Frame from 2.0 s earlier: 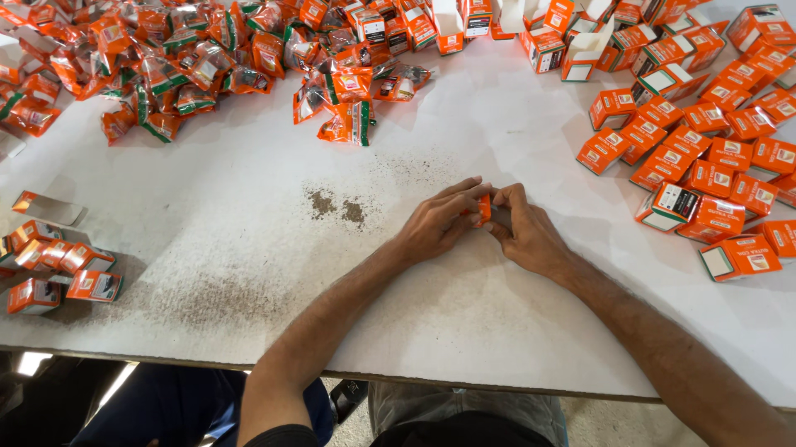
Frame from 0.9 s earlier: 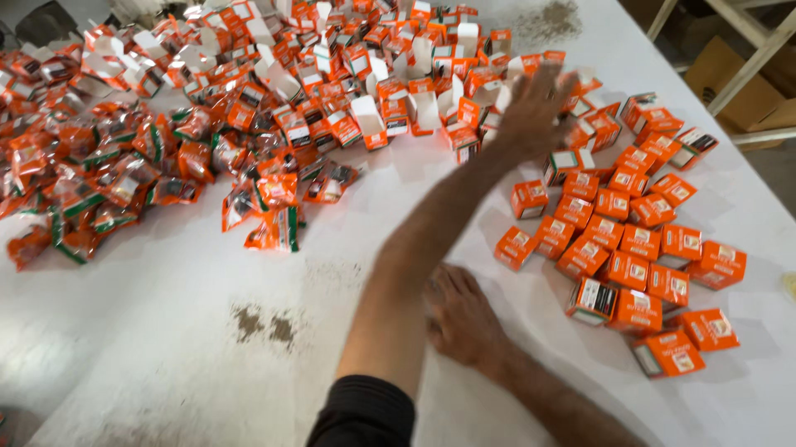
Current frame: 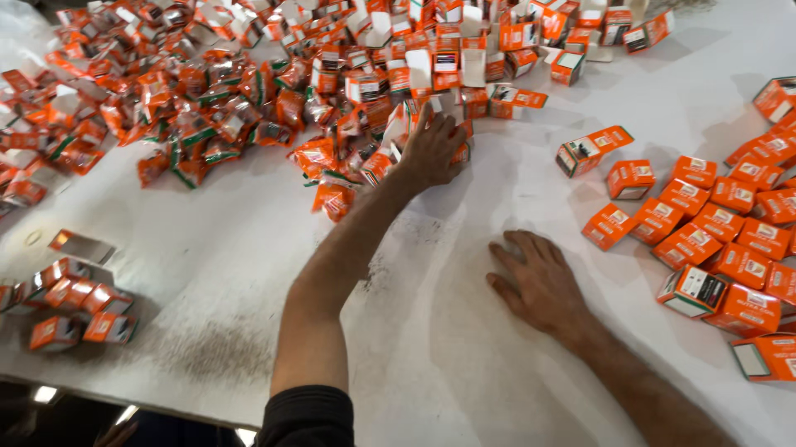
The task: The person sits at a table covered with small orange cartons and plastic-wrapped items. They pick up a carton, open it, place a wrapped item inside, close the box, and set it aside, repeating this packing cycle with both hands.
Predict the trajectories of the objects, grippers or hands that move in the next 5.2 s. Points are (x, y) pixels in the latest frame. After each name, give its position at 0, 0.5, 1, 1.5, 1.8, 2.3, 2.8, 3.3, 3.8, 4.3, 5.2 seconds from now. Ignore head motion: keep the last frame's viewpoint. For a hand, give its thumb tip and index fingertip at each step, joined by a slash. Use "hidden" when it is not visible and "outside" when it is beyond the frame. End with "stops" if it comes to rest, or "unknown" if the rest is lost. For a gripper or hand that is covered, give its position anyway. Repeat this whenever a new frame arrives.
small orange carton: hidden (404, 226) (483, 264) (478, 267) (489, 280) (483, 268) (480, 268) (478, 273) (480, 278) (498, 271) (655, 266)
small orange carton: (592, 149) (592, 149) (592, 149) (592, 149) (592, 149) (592, 149) (592, 149) (592, 149) (592, 149) (592, 149) (513, 268)
orange plastic-wrapped item: (333, 199) (333, 199) (317, 199) (385, 263) (478, 287) (471, 286) hidden hidden hidden hidden hidden
left hand: (462, 167)/(461, 129) (410, 227)/(394, 185) (360, 211)/(347, 182) (399, 262)/(398, 236) (473, 293)/(483, 274) (479, 275)/(475, 258) (473, 261)/(475, 255) (479, 264)/(477, 259) (477, 293)/(478, 279) (477, 286)/(478, 275) (465, 251)/(465, 239)
right hand: (492, 280)/(495, 247) (490, 276)/(496, 238) (475, 290)/(491, 252) (478, 302)/(483, 267) (485, 304)/(486, 270) (482, 303)/(488, 271) (481, 301)/(483, 267) (479, 302)/(485, 272) (484, 300)/(501, 271) (491, 294)/(508, 258) (501, 294)/(513, 256)

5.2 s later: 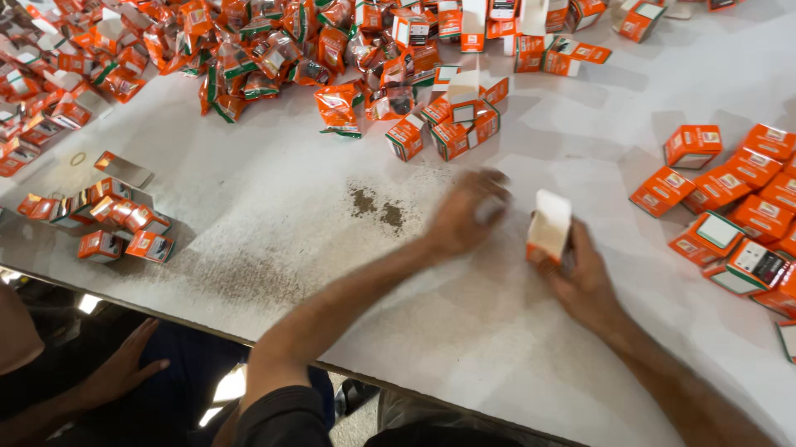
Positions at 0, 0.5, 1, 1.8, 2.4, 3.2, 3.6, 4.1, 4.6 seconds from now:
small orange carton: (549, 231) (519, 247) (530, 247) (513, 243) (508, 244) (513, 250) (585, 209) (634, 234) (634, 234)
small orange carton: hidden hidden hidden hidden hidden hidden hidden (553, 209) (511, 231)
orange plastic-wrapped item: (340, 108) (346, 140) (505, 258) (509, 244) hidden hidden hidden hidden hidden
left hand: (501, 209)/(503, 196) (356, 169)/(361, 149) (498, 270)/(500, 256) (506, 238)/(491, 204) (500, 235)/(505, 234) (507, 265)/(508, 254) (486, 216)/(491, 190) (542, 230)/(538, 213) (413, 115)/(414, 76)
right hand: (535, 253)/(551, 218) (513, 272)/(531, 232) (522, 276)/(529, 234) (509, 275)/(529, 234) (508, 272)/(516, 244) (509, 269)/(538, 239) (570, 228)/(585, 204) (526, 254)/(563, 197) (509, 260)/(522, 221)

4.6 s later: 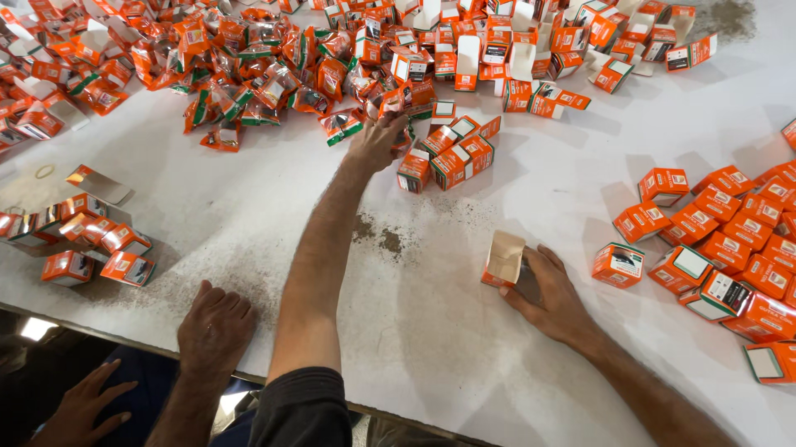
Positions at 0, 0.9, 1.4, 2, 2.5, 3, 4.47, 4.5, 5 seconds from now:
small orange carton: (504, 260) (525, 268) (522, 262) (508, 263) (510, 268) (512, 273) (633, 214) stops
small orange carton: (414, 170) (414, 170) (414, 170) (414, 170) (414, 170) (414, 170) (510, 257) (509, 258) (499, 261)
orange plastic-wrapped item: (396, 134) (508, 263) (507, 253) hidden hidden hidden hidden hidden hidden
orange plastic-wrapped item: (342, 125) (342, 125) (342, 125) (342, 125) (342, 125) (342, 125) (347, 122) (347, 123) (413, 202)
left hand: (409, 146)/(412, 111) (499, 285)/(510, 249) (515, 261)/(512, 253) (498, 252)/(500, 247) (498, 259)/(497, 243) (503, 280)/(501, 267) (356, 138)/(353, 104) (356, 141)/(351, 110) (415, 212)/(411, 198)
right hand: (503, 288)/(514, 250) (506, 295)/(513, 256) (504, 292)/(515, 252) (506, 292)/(509, 254) (504, 291)/(508, 259) (502, 289)/(527, 266) (493, 283)/(513, 238) (494, 283)/(514, 238) (493, 288)/(500, 251)

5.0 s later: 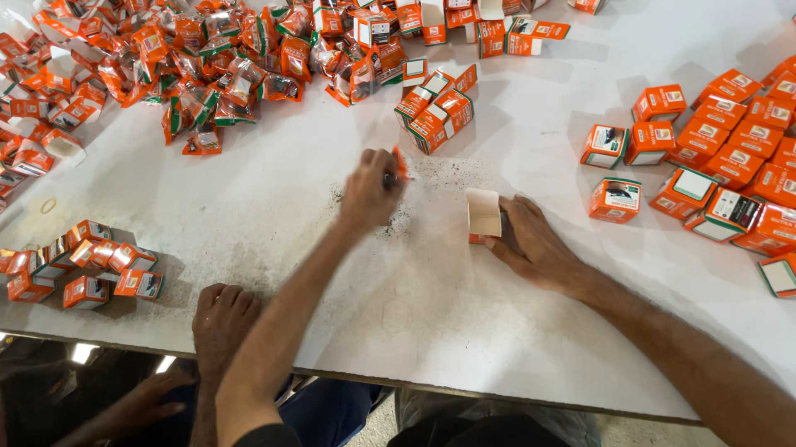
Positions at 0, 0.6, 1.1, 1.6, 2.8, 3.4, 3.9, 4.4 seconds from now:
small orange carton: (484, 216) (489, 216) (486, 218) (484, 216) (488, 226) (619, 153) stops
small orange carton: hidden hidden hidden hidden hidden hidden (470, 131) (496, 223)
orange plastic-wrapped item: (394, 170) (490, 218) (489, 221) hidden hidden hidden hidden hidden
left hand: (402, 181)/(395, 166) (497, 242)/(489, 209) (490, 220)/(468, 188) (478, 225)/(490, 210) (486, 250)/(487, 238) (447, 174)/(434, 142) (483, 154)/(458, 123) (413, 216)/(436, 198)
right hand: (491, 244)/(493, 205) (493, 247)/(490, 206) (488, 247)/(492, 203) (491, 245)/(491, 214) (489, 247)/(505, 187) (602, 170)/(631, 138) (520, 215)/(512, 191) (496, 252)/(503, 206)

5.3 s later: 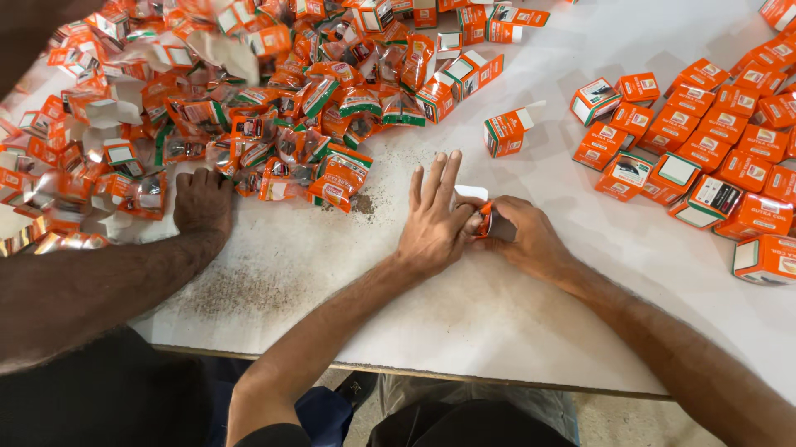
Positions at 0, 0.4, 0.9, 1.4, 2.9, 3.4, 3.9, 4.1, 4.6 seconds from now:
small orange carton: (507, 132) (507, 132) (507, 132) (507, 132) (532, 178) (490, 205) (493, 210) (489, 205) (484, 206)
orange plastic-wrapped item: (341, 175) (341, 175) (341, 175) (341, 175) (341, 175) (400, 181) (488, 218) (492, 215) (482, 210)
left hand: (477, 217)/(475, 206) (474, 210)/(471, 195) (452, 205)/(469, 203) (474, 252)/(479, 214) (506, 190)/(502, 177) (394, 197)/(391, 175) (477, 233)/(478, 201) (502, 237)/(489, 198) (479, 207)/(458, 170)
right hand: (474, 249)/(478, 212) (475, 247)/(482, 198) (476, 244)/(477, 215) (478, 241)/(496, 212) (517, 203)/(529, 169) (490, 231)/(494, 196) (496, 240)/(492, 210) (489, 243)/(490, 207) (484, 239)/(490, 204)

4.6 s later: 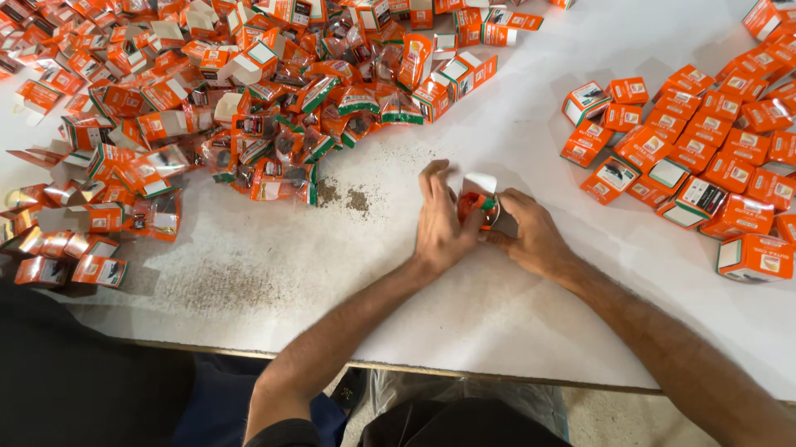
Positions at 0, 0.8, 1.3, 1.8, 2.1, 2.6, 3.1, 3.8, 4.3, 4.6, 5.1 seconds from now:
small orange carton: (478, 205) (475, 209) (477, 218) (483, 216) (556, 143) (631, 102) stops
small orange carton: (430, 98) (430, 98) (430, 98) (430, 98) (430, 98) (487, 164) (484, 199) (491, 221) (483, 203) (483, 209) (478, 202)
orange plastic-wrapped item: (398, 106) (398, 106) (398, 106) (398, 106) (398, 106) (398, 106) (414, 118) (482, 214) (483, 208) (485, 213) (481, 207)
left hand: (473, 205)/(453, 168) (468, 200)/(476, 200) (477, 238)/(483, 213) (471, 239)/(483, 219) (449, 186)/(450, 160) (485, 166)/(468, 156) (433, 132)/(422, 108) (471, 227)/(473, 194) (485, 235)/(484, 198) (485, 210)/(481, 201) (471, 199)/(469, 193)
right hand: (478, 237)/(484, 202) (480, 237)/(480, 206) (484, 234)/(498, 204) (480, 236)/(483, 221) (545, 168)/(563, 143) (514, 193)/(502, 180) (479, 224)/(494, 185) (484, 238)/(484, 205) (478, 240)/(485, 199) (478, 242)/(483, 202) (478, 237)/(499, 187)

